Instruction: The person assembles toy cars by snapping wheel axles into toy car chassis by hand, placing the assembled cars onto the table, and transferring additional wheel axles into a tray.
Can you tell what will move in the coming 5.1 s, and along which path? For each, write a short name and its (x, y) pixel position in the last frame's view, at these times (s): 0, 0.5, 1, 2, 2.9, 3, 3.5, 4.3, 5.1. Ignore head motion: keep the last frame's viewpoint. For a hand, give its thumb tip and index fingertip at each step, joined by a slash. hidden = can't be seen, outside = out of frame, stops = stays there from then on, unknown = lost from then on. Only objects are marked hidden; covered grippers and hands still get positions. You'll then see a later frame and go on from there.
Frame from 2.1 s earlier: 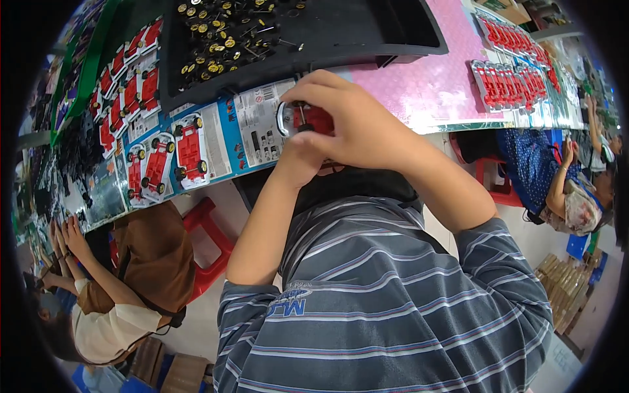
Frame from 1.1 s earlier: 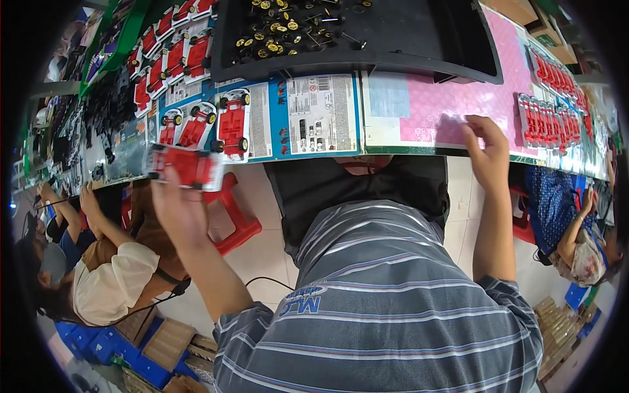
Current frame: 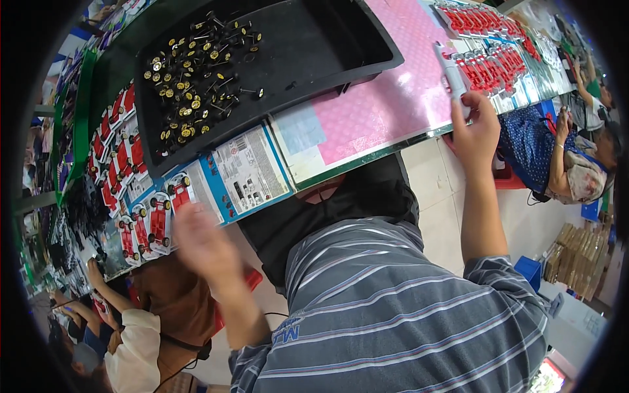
red and white toy car chassis: (451, 75) (275, 159) (273, 157) (274, 158) (265, 166) (266, 167) (257, 165) (262, 163) (271, 152)
axle with two black wheels: hidden hidden outside (366, 124) (293, 167) (293, 167) (286, 166) (293, 162) (286, 193)
axle with two black wheels: hidden hidden hidden hidden hidden hidden hidden (247, 41) (245, 156)
left hand: (203, 213)/(192, 204) (265, 168)/(262, 146) (262, 170)/(253, 149) (278, 164)/(269, 137) (278, 171)/(269, 141) (278, 171)/(268, 142) (271, 168)/(265, 141) (280, 167)/(271, 139) (295, 168)/(289, 149)
right hand: (456, 104)/(465, 98) (390, 36)/(395, 36) outside (361, 147)/(374, 105) (299, 192)/(294, 146) (299, 192)/(293, 146) (303, 187)/(297, 147) (257, 42)/(255, 32) (257, 172)/(256, 145)

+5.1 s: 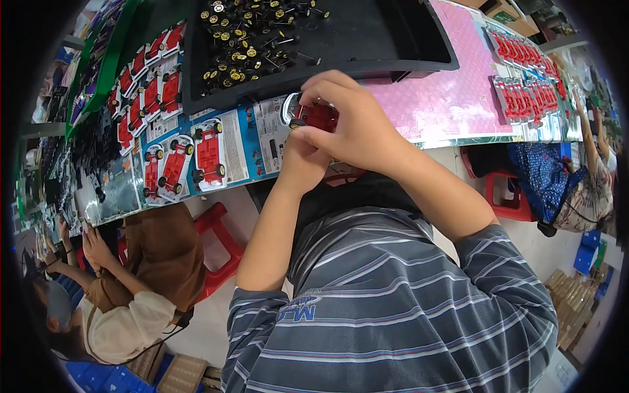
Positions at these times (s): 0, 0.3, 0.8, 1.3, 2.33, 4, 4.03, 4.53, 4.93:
red and white toy car chassis: (318, 117) (296, 153) (117, 193) (133, 184) stops
black plastic tray of wheel axles: hidden hidden hidden hidden hidden (354, 184) (350, 185) (319, 202) (310, 207)
axle with two black wheels: (326, 161) (321, 172) (128, 204) hidden hidden hidden hidden hidden hidden
axle with two black wheels: (298, 111) (271, 134) (104, 181) hidden hidden hidden hidden hidden hidden
left hand: (338, 139)/(335, 119) (294, 156)/(292, 134) (109, 192)/(111, 186) (127, 179)/(133, 177) (285, 161)/(288, 159) (316, 198)/(318, 195) (316, 200)/(318, 197) (296, 224)/(298, 218) (281, 233)/(284, 233)
right hand: (305, 130)/(313, 103) (362, 114)/(366, 103) (371, 118)/(373, 112) (374, 120)/(377, 115) (363, 143)/(358, 134) (387, 200)/(395, 159) (379, 199)/(388, 153) (318, 208)/(291, 169) (296, 208)/(274, 175)

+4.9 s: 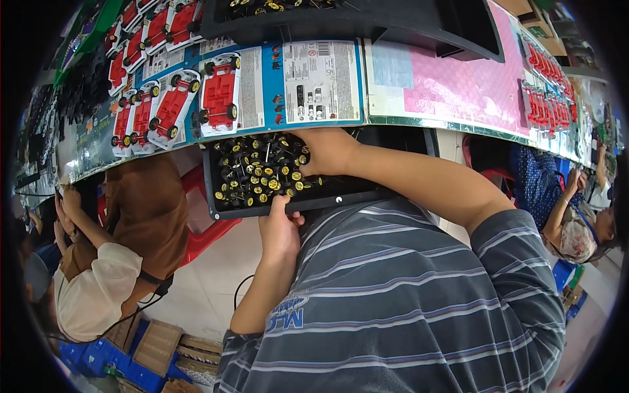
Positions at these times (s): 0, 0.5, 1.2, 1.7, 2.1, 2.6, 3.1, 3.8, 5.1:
black plastic tray of wheel axles: (320, 169) (320, 166) (330, 167) (337, 166) (340, 160) (334, 161) (335, 157) (330, 160) (322, 165)
bunch of black and yellow wheel axles: hidden hidden (359, 160) (337, 161) (321, 155) (399, 141) (528, 55) (493, 5) (496, 12)
left hand: (284, 194)/(287, 195) (290, 187)/(292, 194) (289, 190)/(290, 193) (287, 193)/(287, 189) (286, 189)/(288, 189) (285, 189)/(285, 192) (286, 183)/(284, 186) (283, 182)/(283, 186) (292, 184)/(293, 183)
right hand: (305, 169)/(285, 128) (308, 155)/(294, 122) (373, 173)/(351, 147) (358, 187)/(332, 176) (347, 191)/(331, 193) (408, 171)/(411, 143) (528, 53)/(533, 46) (508, 9)/(507, 7) (260, 183)/(274, 129)

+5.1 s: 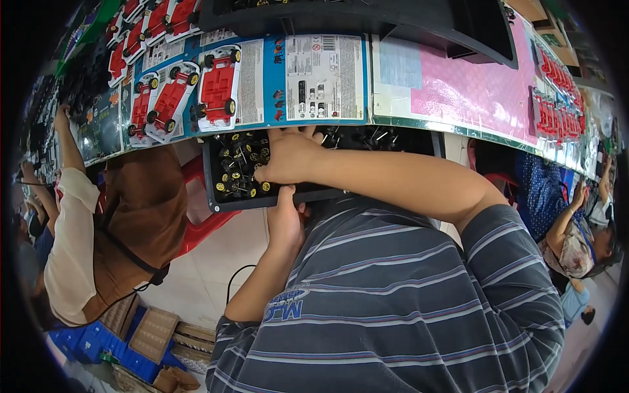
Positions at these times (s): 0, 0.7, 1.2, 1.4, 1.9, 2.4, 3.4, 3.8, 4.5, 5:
black plastic tray of wheel axles: (322, 165) (325, 165) (328, 167) (328, 165) (328, 165) (330, 164) (332, 162) (338, 163) (337, 158) (333, 158)
bunch of black and yellow wheel axles: hidden hidden (313, 156) (314, 155) (351, 158) (386, 169) (429, 174) (450, 182) (492, 3) (512, 11)
right hand: (259, 181)/(276, 126) (323, 165)/(322, 118) (336, 180)/(309, 134) (333, 177)/(310, 135) (363, 178)/(354, 136) (386, 190)/(389, 151) (428, 207)/(435, 150) (461, 218)/(458, 146) outside (524, 3)/(532, 4)

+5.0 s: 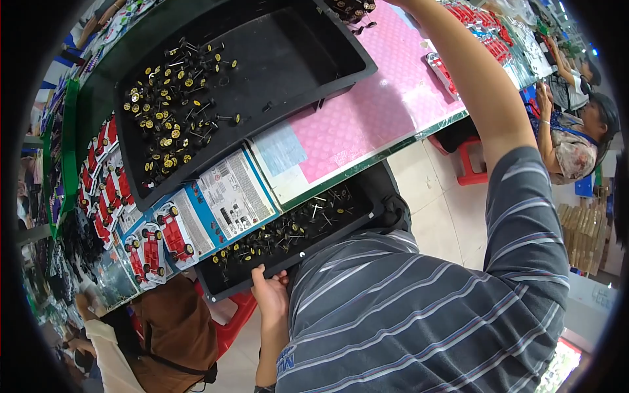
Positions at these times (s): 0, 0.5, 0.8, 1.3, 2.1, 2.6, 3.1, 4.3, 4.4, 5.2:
red and white toy car chassis: (442, 76) (442, 76) (442, 76) (442, 76) (442, 76) (442, 76) (405, 112) (277, 168) stops
black plastic tray of wheel axles: (290, 236) (290, 232) (310, 204) hidden hidden hidden hidden hidden hidden hidden
axle with two black wheels: hidden hidden hidden hidden hidden hidden hidden (370, 28) (371, 30) (309, 163)
left hand: (260, 266)/(267, 264) (259, 263)/(260, 254) (244, 219)/(243, 212) (203, 197)/(211, 186) (148, 323)/(143, 313) (195, 238)/(192, 226) (331, 213)/(329, 204) (272, 166)/(262, 144) (270, 165)/(261, 143) (267, 167)/(256, 138)
right hand: outside (367, 198)/(373, 183) (354, 174)/(352, 157) (339, 135)/(339, 121) (342, 153)/(338, 141) (414, 172)/(415, 171) (420, 150)/(417, 145) (369, 37)/(370, 36) (371, 36)/(371, 37) (321, 184)/(323, 165)

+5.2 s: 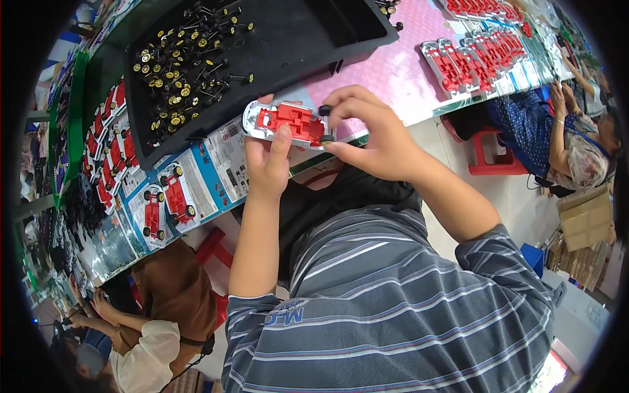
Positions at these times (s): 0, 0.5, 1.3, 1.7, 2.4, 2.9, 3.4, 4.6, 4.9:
red and white toy car chassis: (289, 125) (267, 135) (271, 128) (278, 133) (117, 242) (121, 229) (121, 227) hidden hidden
red and white toy car chassis: (439, 68) (439, 68) (439, 68) (439, 68) (439, 68) (435, 69) (347, 147) (275, 138) (272, 138)
axle with two black wheels: (326, 125) (302, 135) (315, 127) (209, 187) (127, 250) hidden hidden hidden hidden
axle with two black wheels: hidden hidden (272, 113) (263, 134) (105, 232) hidden hidden hidden hidden
axle with two black wheels: hidden hidden hidden hidden hidden hidden (393, 36) (296, 135) (295, 138)
left hand: (282, 125)/(272, 97) (266, 140)/(256, 112) (299, 142)/(274, 103) (308, 156)/(286, 122) (106, 245)/(108, 237) (119, 243)/(107, 242) (345, 171)/(337, 139) (266, 146)/(259, 116) (266, 144)/(259, 116)
right hand: (337, 147)/(340, 127) (325, 98)/(322, 71) (279, 136)/(291, 115) (272, 157)/(273, 124) (448, 83)/(451, 66) (448, 99)/(452, 92) (442, 106)/(438, 82) (305, 168)/(300, 117) (230, 77)/(226, 59)

